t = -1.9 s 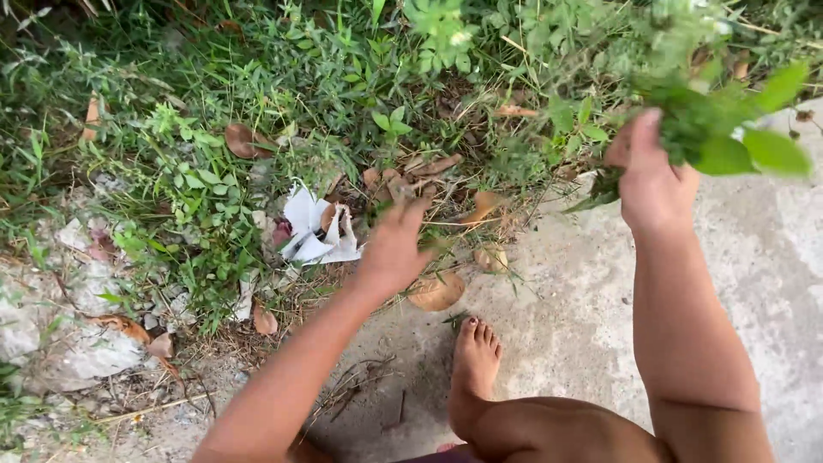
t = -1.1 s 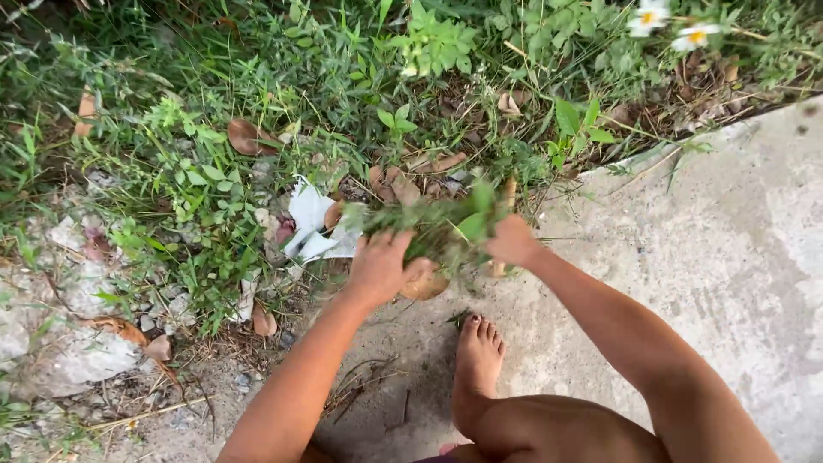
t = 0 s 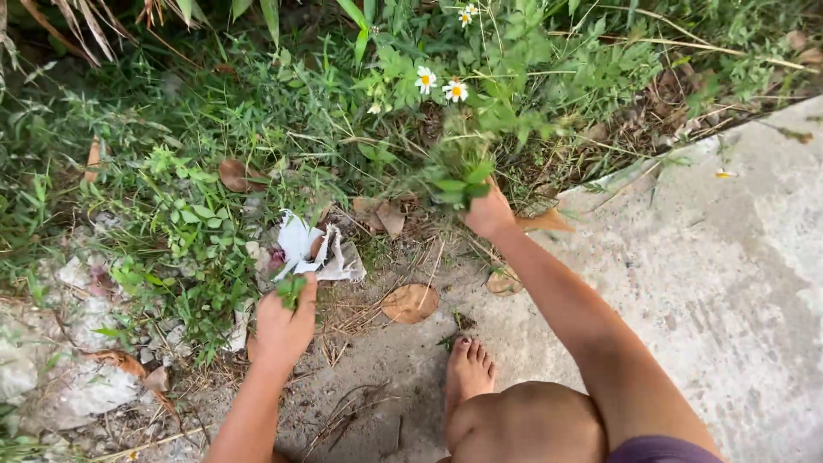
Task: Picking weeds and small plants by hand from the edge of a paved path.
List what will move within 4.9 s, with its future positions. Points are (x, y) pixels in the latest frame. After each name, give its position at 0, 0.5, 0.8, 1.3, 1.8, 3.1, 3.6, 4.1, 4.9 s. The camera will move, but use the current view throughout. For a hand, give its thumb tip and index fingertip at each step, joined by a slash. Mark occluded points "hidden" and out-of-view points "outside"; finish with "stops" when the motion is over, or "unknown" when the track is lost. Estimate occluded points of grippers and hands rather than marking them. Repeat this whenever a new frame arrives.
large bunch of leafy weeds: (463, 167) (522, 142) (520, 170) (725, 234) (632, 183) (492, 145) (679, 178) (560, 166) (400, 140)
bunch of weeds with dry stalks: (291, 288) (312, 299) (322, 273) (411, 220) hidden hidden (267, 167) (331, 158) outside
curled yellow dry leaf: (545, 221) (545, 227) (544, 230) (556, 248) stops
left hand: (312, 278)/(311, 293) (331, 288)/(328, 300) (342, 267)/(338, 285) (425, 224)/(412, 211) (472, 186)/(436, 138) (82, 223)/(90, 243) (300, 203)/(263, 186) (339, 189)/(325, 185) (14, 104)/(9, 97)
right hand: (464, 212)/(472, 201) (510, 145)/(492, 147) (503, 188)/(492, 195) (711, 223)/(692, 222) (604, 197)/(604, 184) (472, 173)/(467, 172) (480, 337)/(487, 332) (508, 237)/(516, 225) (381, 184)/(387, 185)

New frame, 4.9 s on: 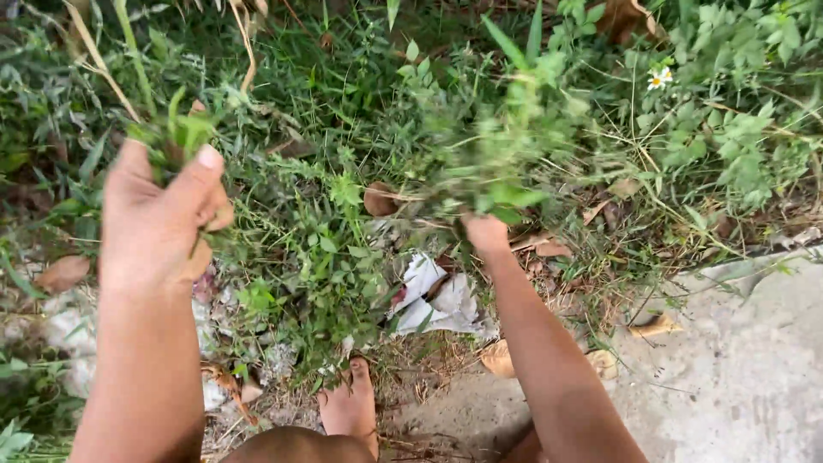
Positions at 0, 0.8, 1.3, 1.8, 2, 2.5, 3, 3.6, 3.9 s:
large bunch of leafy weeds: (495, 174) (631, 273) (784, 251) (600, 223) (462, 237) (498, 226) (494, 218) (486, 216) (493, 218)
bunch of weeds with dry stalks: (174, 129) (326, 214) (379, 164) (198, 142) (299, 245) (357, 245) (217, 298) (333, 175) (367, 167)
left hand: (205, 144)/(191, 127) (353, 248)/(322, 241) (392, 206)/(376, 191) (255, 178)/(228, 170) (326, 306)/(303, 275) (373, 312)/(368, 279) (239, 310)/(240, 311) (376, 216)/(330, 193) (369, 200)/(356, 187)
right hand: (465, 216)/(468, 215) (371, 378)/(353, 377) (418, 364)/(415, 360) (557, 258)/(560, 246) (434, 277)/(434, 276) (470, 252)/(457, 252) (461, 250)/(452, 248) (451, 241)/(443, 241) (457, 241)/(449, 239)

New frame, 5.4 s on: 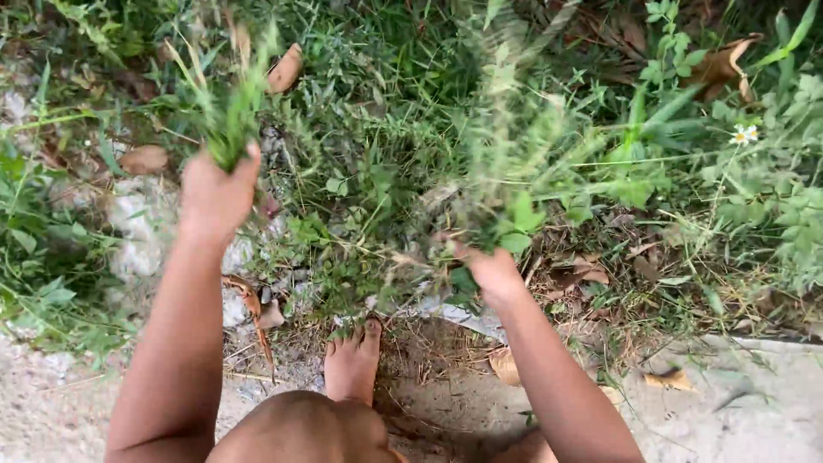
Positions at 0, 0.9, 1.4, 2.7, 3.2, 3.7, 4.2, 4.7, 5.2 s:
large bunch of leafy weeds: (502, 199) (516, 185) (425, 139) (637, 224) (360, 232) (344, 237) (361, 226) (645, 195) (671, 219)
bunch of weeds with dry stalks: (231, 116) (205, 213) (188, 185) (392, 208) (65, 174) (77, 195) (142, 193) (243, 218) (357, 249)
left hand: (259, 149)/(254, 154) (257, 211)/(249, 213) (242, 190)/(237, 199) (404, 240)/(402, 224) (150, 177)/(134, 169) (153, 193)/(126, 167) (194, 209)/(168, 189) (279, 252)/(271, 230) (370, 313)/(362, 278)
right hand: (452, 247)/(450, 234) (473, 223)/(481, 218) (396, 180)/(416, 152) (588, 254)/(592, 255) (416, 271)/(410, 267) (386, 260)/(383, 252) (399, 261)/(395, 247) (646, 234)/(675, 209) (635, 261)/(634, 251)

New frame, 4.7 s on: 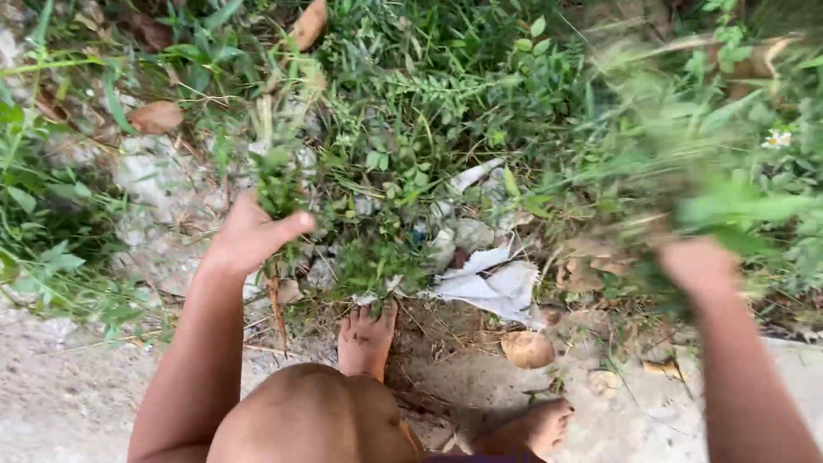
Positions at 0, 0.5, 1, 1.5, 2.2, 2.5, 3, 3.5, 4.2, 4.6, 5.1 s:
large bunch of leafy weeds: (682, 199) (703, 227) (653, 225) (450, 177) (424, 179) (453, 190) (664, 234) (659, 250) (582, 210) (395, 179) (635, 252)
bunch of weeds with dry stalks: (279, 180) (383, 225) (199, 113) (366, 170) (281, 116) (237, 69) (422, 82) (398, 56) (341, 138) (306, 151) (403, 182)
left hand: (313, 220)/(305, 196) (391, 290)/(386, 254) (243, 142)/(238, 154) (370, 200)/(343, 198) (311, 151)/(309, 157) (278, 103)/(270, 116) (414, 128)/(407, 79) (401, 100)/(398, 85) (365, 189)/(369, 213) (329, 192)/(337, 196) (424, 215)/(418, 198)
right hand: (677, 239)/(712, 217) (659, 265)/(658, 254) (616, 255)/(653, 258) (419, 219)/(428, 212) (408, 228)/(417, 225) (432, 224)/(432, 225) (655, 245)/(627, 239) (651, 270)/(619, 256) (524, 242)/(521, 258) (386, 241)/(385, 229) (597, 268)/(616, 276)

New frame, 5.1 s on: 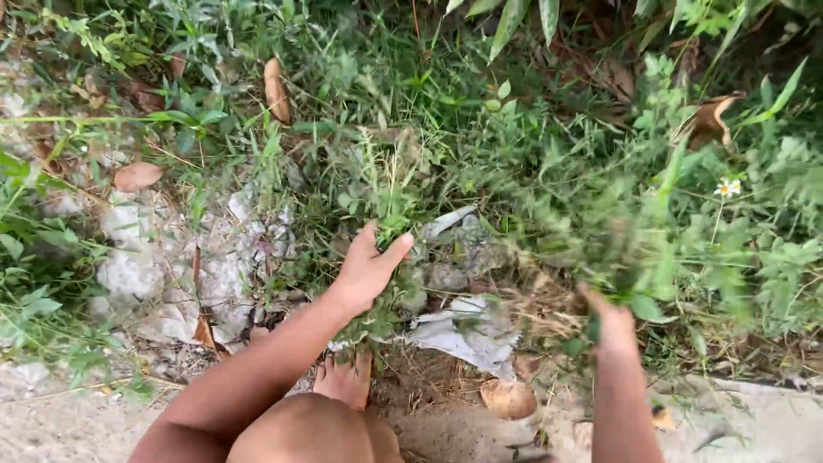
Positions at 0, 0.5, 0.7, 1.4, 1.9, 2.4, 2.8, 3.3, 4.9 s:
large bunch of leafy weeds: (611, 264) (517, 229) (514, 212) (534, 213) (524, 217) (538, 223) (549, 230) (531, 222) hidden
bunch of weeds with dry stalks: (390, 206) (458, 204) hidden hidden hidden hidden hidden hidden hidden
thin grassy weed sprigs: hidden hidden hidden (212, 136) (304, 157) (315, 133) (242, 208) (441, 248) hidden
left hand: (411, 235)/(404, 221) (459, 239)/(453, 220) (427, 239)/(426, 224) (275, 139)/(289, 168) (292, 177)/(291, 183) (294, 144)/(283, 138) (292, 223)/(283, 230) (490, 270)/(492, 281) (442, 161)/(421, 132)
right hand: (577, 281)/(596, 288) (465, 292)/(468, 291) (477, 256)/(487, 256) (499, 251)/(500, 247) (493, 256)/(492, 255) (502, 253)/(506, 260) (509, 270)/(508, 254) (505, 269)/(496, 251) unknown

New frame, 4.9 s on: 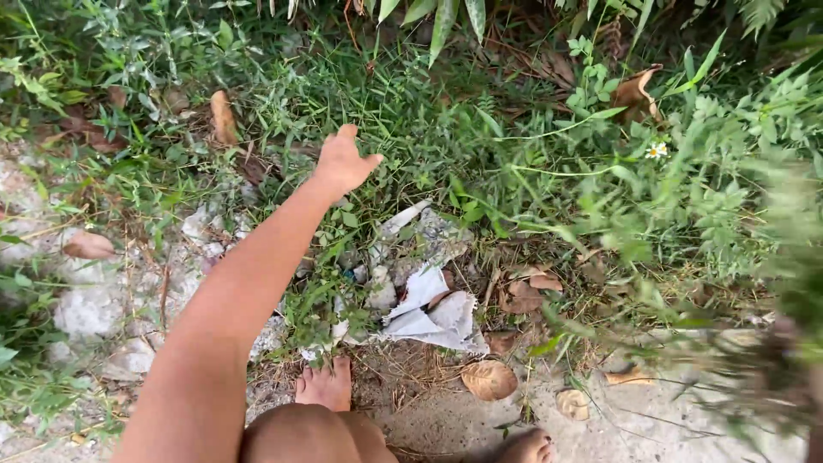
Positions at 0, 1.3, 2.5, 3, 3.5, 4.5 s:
large bunch of leafy weeds: hidden (623, 269) (564, 225) (565, 231) (564, 281) (546, 281)
small tuft of green weeds: hidden (406, 176) (243, 174) (239, 74) (316, 81) (201, 58)
left hand: (381, 159)/(358, 134) (400, 194)/(389, 184) (270, 203)/(254, 205) (266, 109)/(243, 99) (349, 145)/(301, 92) (239, 91)/(225, 77)

